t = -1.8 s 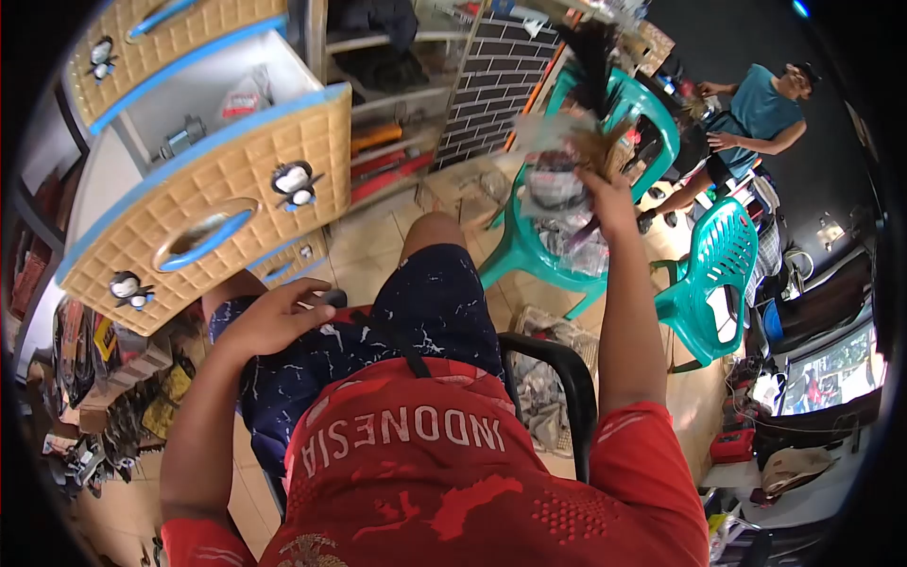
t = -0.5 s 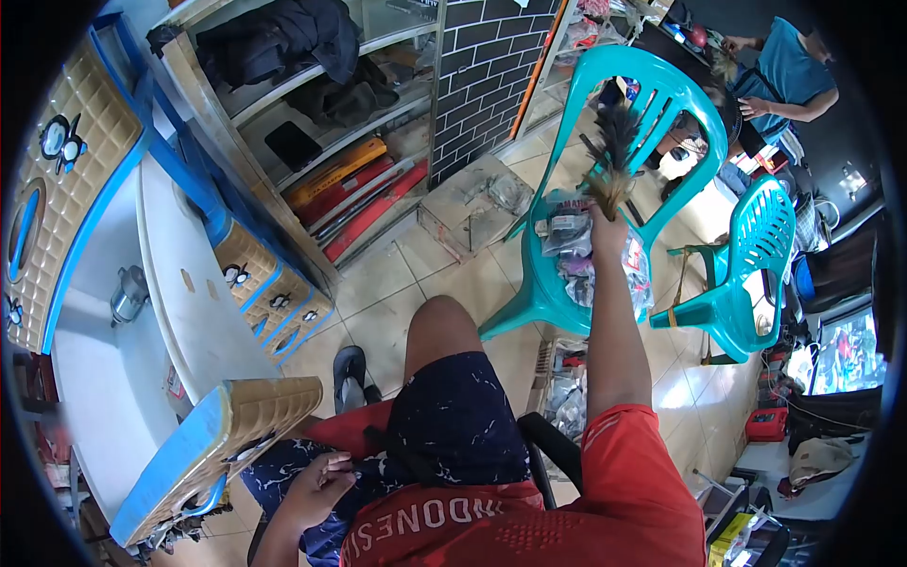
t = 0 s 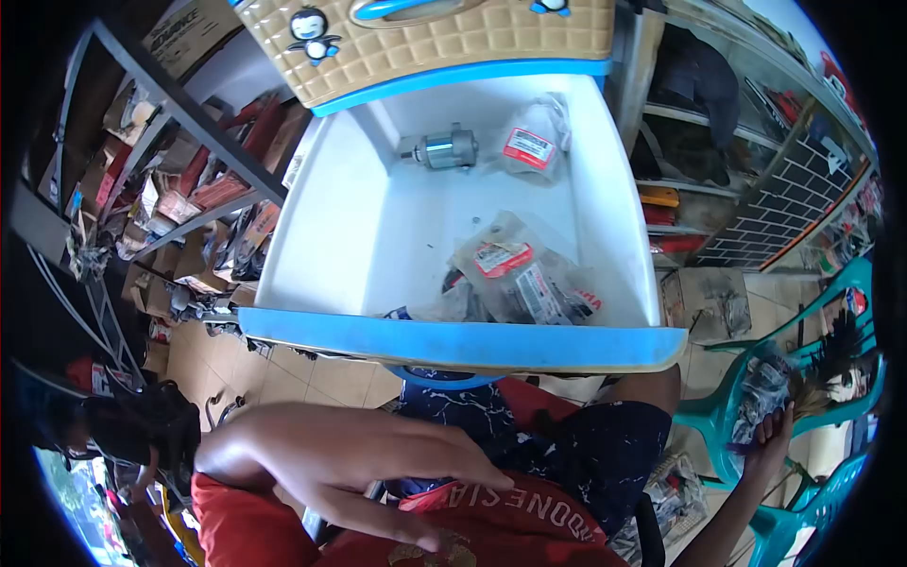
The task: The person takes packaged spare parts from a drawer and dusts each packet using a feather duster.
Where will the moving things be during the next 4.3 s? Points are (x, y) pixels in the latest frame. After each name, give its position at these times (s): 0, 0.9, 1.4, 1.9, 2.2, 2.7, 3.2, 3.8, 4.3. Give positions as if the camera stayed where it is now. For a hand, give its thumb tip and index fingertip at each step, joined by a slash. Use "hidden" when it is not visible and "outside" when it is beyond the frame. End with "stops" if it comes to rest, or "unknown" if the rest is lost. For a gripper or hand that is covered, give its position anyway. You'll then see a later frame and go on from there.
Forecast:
black and brown feather duster: (829, 366) (690, 339) (689, 307) (667, 307) (672, 309) (751, 318) hidden hidden hidden
long clear packet with dark part and blue label: (408, 313) (408, 313) (408, 313) (411, 297) (414, 279) (430, 200) outside outside outside
red-labelled Honda packet of cream rollers: (500, 255) (523, 274) (463, 213) (418, 301) (395, 275) (179, 345) outside outside outside
left hand: (429, 536)/(503, 478) (491, 279)/(534, 245) (476, 234)/(458, 217) (391, 334)/(388, 317) (393, 304)/(394, 282) (235, 375)/(216, 307) outside (307, 557)/(323, 548) outside
right hand: (793, 405)/(786, 410) (667, 410)/(670, 405) (656, 404)/(663, 388) (649, 402)/(651, 397) (661, 404)/(662, 396) (703, 423)/(707, 410) unknown

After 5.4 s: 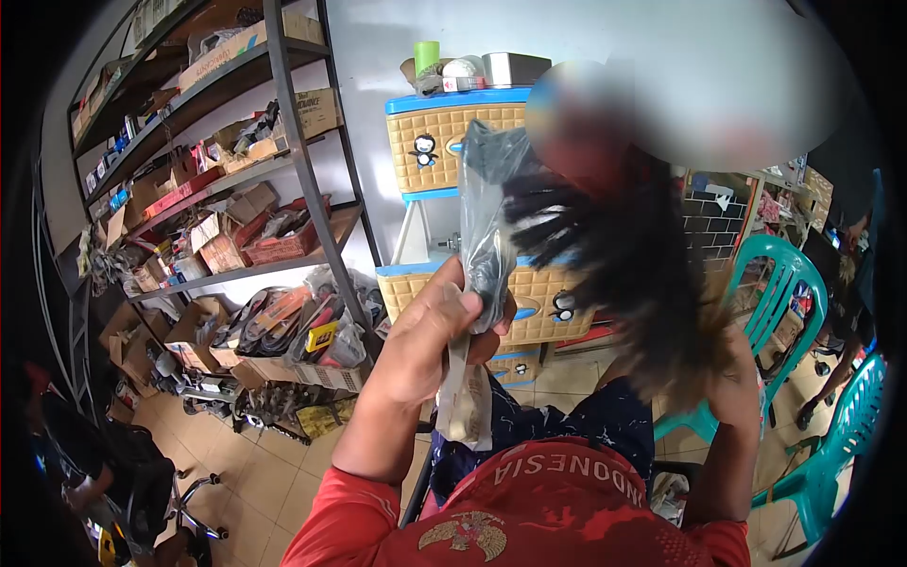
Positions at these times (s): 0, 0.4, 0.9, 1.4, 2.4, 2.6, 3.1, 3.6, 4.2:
black and brown feather duster: (631, 262) (590, 248) (639, 204) (667, 259) (763, 336) (765, 355) (762, 373) (766, 379) (796, 307)
long clear packet with dark part and blue label: (486, 220) (480, 198) (504, 206) (459, 257) (558, 256) hidden hidden hidden (681, 230)
red-labelled Honda packet of cream rollers: (463, 401) (473, 376) (480, 389) (457, 388) hidden hidden hidden hidden (605, 322)
left hand: (470, 294)/(508, 258) (489, 299)/(488, 263) (493, 315)/(493, 273) (450, 309)/(434, 263) (575, 300)/(508, 229) (597, 290)/(543, 212) (646, 265)/(623, 201) (654, 280)/(654, 220) (644, 289)/(637, 244)
right hand: (691, 364)/(691, 317) (701, 347)/(694, 323) (723, 347)/(723, 329) (740, 350)/(737, 325) (786, 412)/(792, 384) (780, 454)/(789, 428) (750, 517)/(774, 496) (757, 531)/(778, 516) (767, 495)/(780, 482)

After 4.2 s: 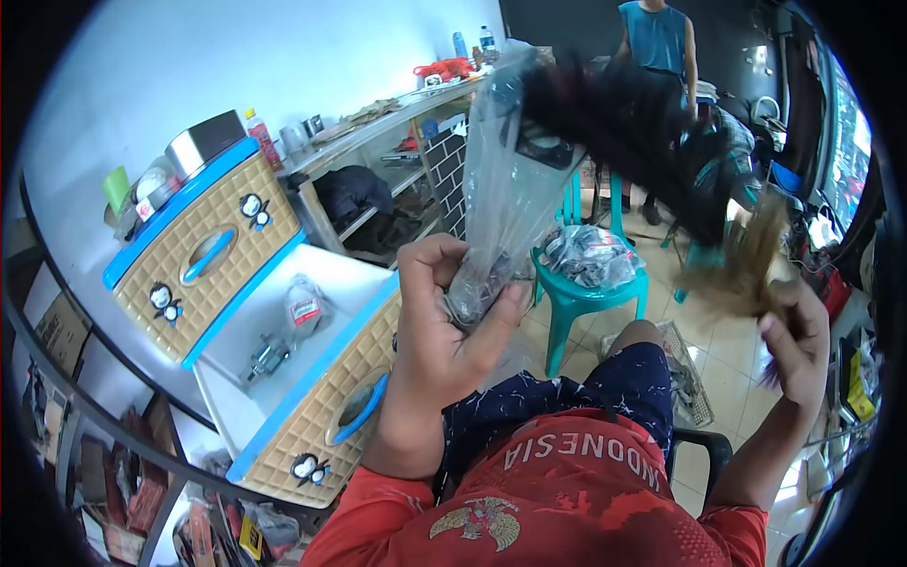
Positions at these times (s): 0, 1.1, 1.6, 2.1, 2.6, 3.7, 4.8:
black and brown feather duster: (659, 170) (506, 267) (537, 177) (628, 155) (668, 230) (554, 328) (447, 317)
long clear packet with dark part and blue label: (507, 191) (381, 277) (403, 287) (494, 223) (543, 224) (534, 192) (438, 270)
red-labelled Honda packet of cream rollers: (503, 361) (501, 459) (497, 454) (514, 399) (535, 355) hidden (542, 524)
left hand: (511, 290)/(465, 248) (453, 393)/(396, 383) (450, 383)/(377, 365) (501, 321)/(448, 277) (536, 281)/(507, 227) (471, 339)/(429, 278) (419, 432)/(497, 391)
right hand: (766, 325)/(767, 308) (684, 261)/(678, 232) (689, 264)/(686, 248) (752, 289)/(755, 274) (788, 336)/(795, 328) (715, 316)/(705, 296) (613, 262)/(599, 251)

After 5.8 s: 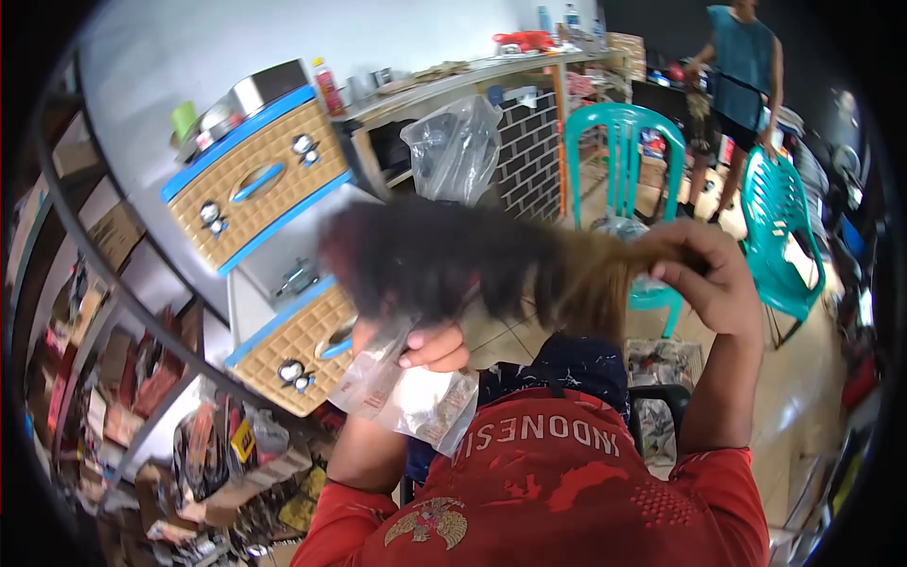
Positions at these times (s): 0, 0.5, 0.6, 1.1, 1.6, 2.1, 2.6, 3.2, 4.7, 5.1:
black and brown feather duster: (475, 266) (536, 260) (540, 285) (587, 261) (644, 186) (598, 175) (574, 173) (541, 150) (590, 184) (627, 198)
long clear packet with dark part and blue label: (451, 177) (531, 167) (549, 173) (547, 143) (465, 179) (424, 219) (389, 229) (413, 222) (611, 235) (614, 231)
red-labelled Honda packet of cream rollers: (408, 397) (435, 362) (440, 364) (465, 343) (460, 354) (449, 372) (454, 387) (449, 378) (518, 333) (526, 334)
left hand: (398, 289)/(431, 294) (448, 235)/(485, 284) (457, 236)/(496, 288) (457, 238)/(510, 266) (427, 241)/(495, 255) (403, 261)/(465, 272) (382, 279)/(445, 275) (393, 276)/(448, 282) (528, 286)/(541, 307) (537, 294)/(546, 314)
right hand: (654, 274)/(646, 252) (698, 351)/(696, 325) (709, 361)/(710, 334) (726, 392)/(735, 359) (743, 361)/(746, 335) (720, 306)/(716, 279) (693, 264)/(683, 242) (673, 249)/(663, 234) (609, 226)/(614, 217) (654, 221)/(660, 215)

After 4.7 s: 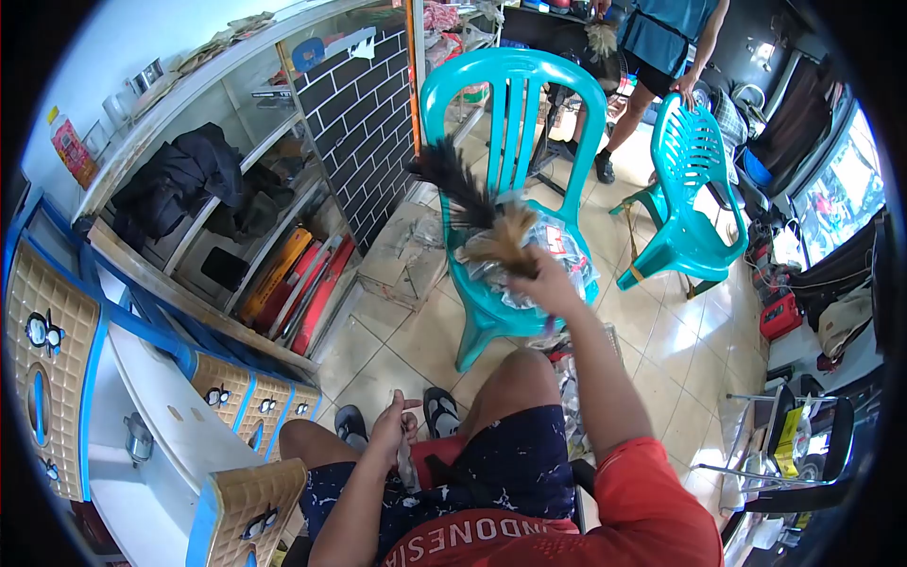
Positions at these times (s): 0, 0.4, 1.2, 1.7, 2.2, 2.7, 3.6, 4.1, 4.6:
black and brown feather duster: (475, 206) (524, 192) (559, 166) (594, 237) (583, 413) hidden hidden hidden hidden
long clear packet with dark part and blue label: (507, 269) (504, 235) (504, 235) hidden hidden hidden hidden hidden hidden
red-labelled Honda packet of cream rollers: (407, 461) (414, 440) (418, 433) (443, 459) (511, 514) outside hidden hidden hidden
left hand: (399, 391)/(423, 403) (413, 379)/(431, 395) (416, 378)/(431, 393) (436, 378)/(449, 403) (492, 464)/(516, 445) outside unknown
right hand: (513, 284)/(518, 260) (568, 230)/(576, 218) (579, 215)/(589, 214) (581, 357)/(586, 330) (530, 524)/(544, 495) unknown

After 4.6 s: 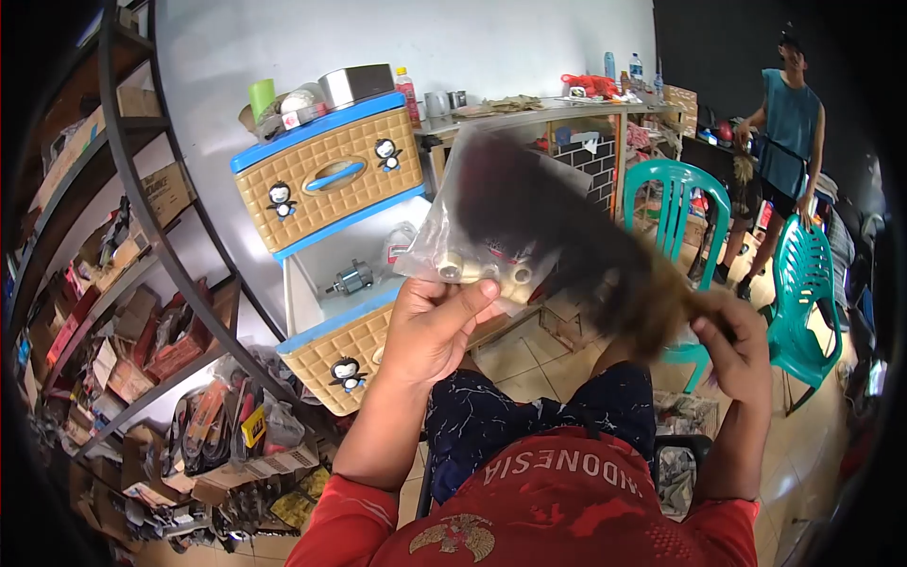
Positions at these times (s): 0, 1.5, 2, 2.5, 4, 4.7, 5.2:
black and brown feather duster: (567, 241) (661, 214) (722, 213) (695, 229) (661, 208) (686, 218) (709, 234)
red-labelled Honda packet of cream rollers: (482, 227) (568, 225) (614, 274) (624, 287) (610, 296) (627, 296) (637, 299)
left hand: (486, 293)/(482, 242) (546, 280)/(559, 235) (602, 334)/(618, 294) (622, 348)/(634, 313) (622, 355)/(640, 334) (619, 344)/(632, 317) (622, 352)/(631, 328)
right hand: (694, 337)/(688, 313) (731, 362)/(733, 343) (655, 361)/(669, 342) (636, 370)/(643, 334) (639, 368)/(648, 324) (642, 364)/(643, 334) (636, 374)/(638, 344)

